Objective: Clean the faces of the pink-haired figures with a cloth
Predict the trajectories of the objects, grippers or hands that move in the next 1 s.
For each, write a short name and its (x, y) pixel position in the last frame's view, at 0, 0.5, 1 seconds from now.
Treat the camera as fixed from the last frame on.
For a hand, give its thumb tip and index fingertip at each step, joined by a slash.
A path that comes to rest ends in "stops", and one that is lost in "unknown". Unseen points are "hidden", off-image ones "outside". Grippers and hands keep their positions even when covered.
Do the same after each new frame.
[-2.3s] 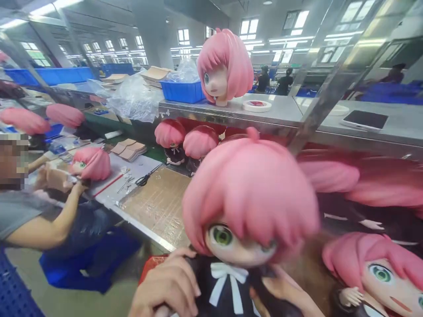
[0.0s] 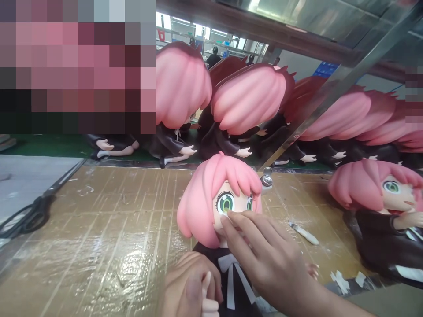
right hand: (232, 235)/(224, 221) (229, 225)/(224, 219) (233, 217)/(235, 226)

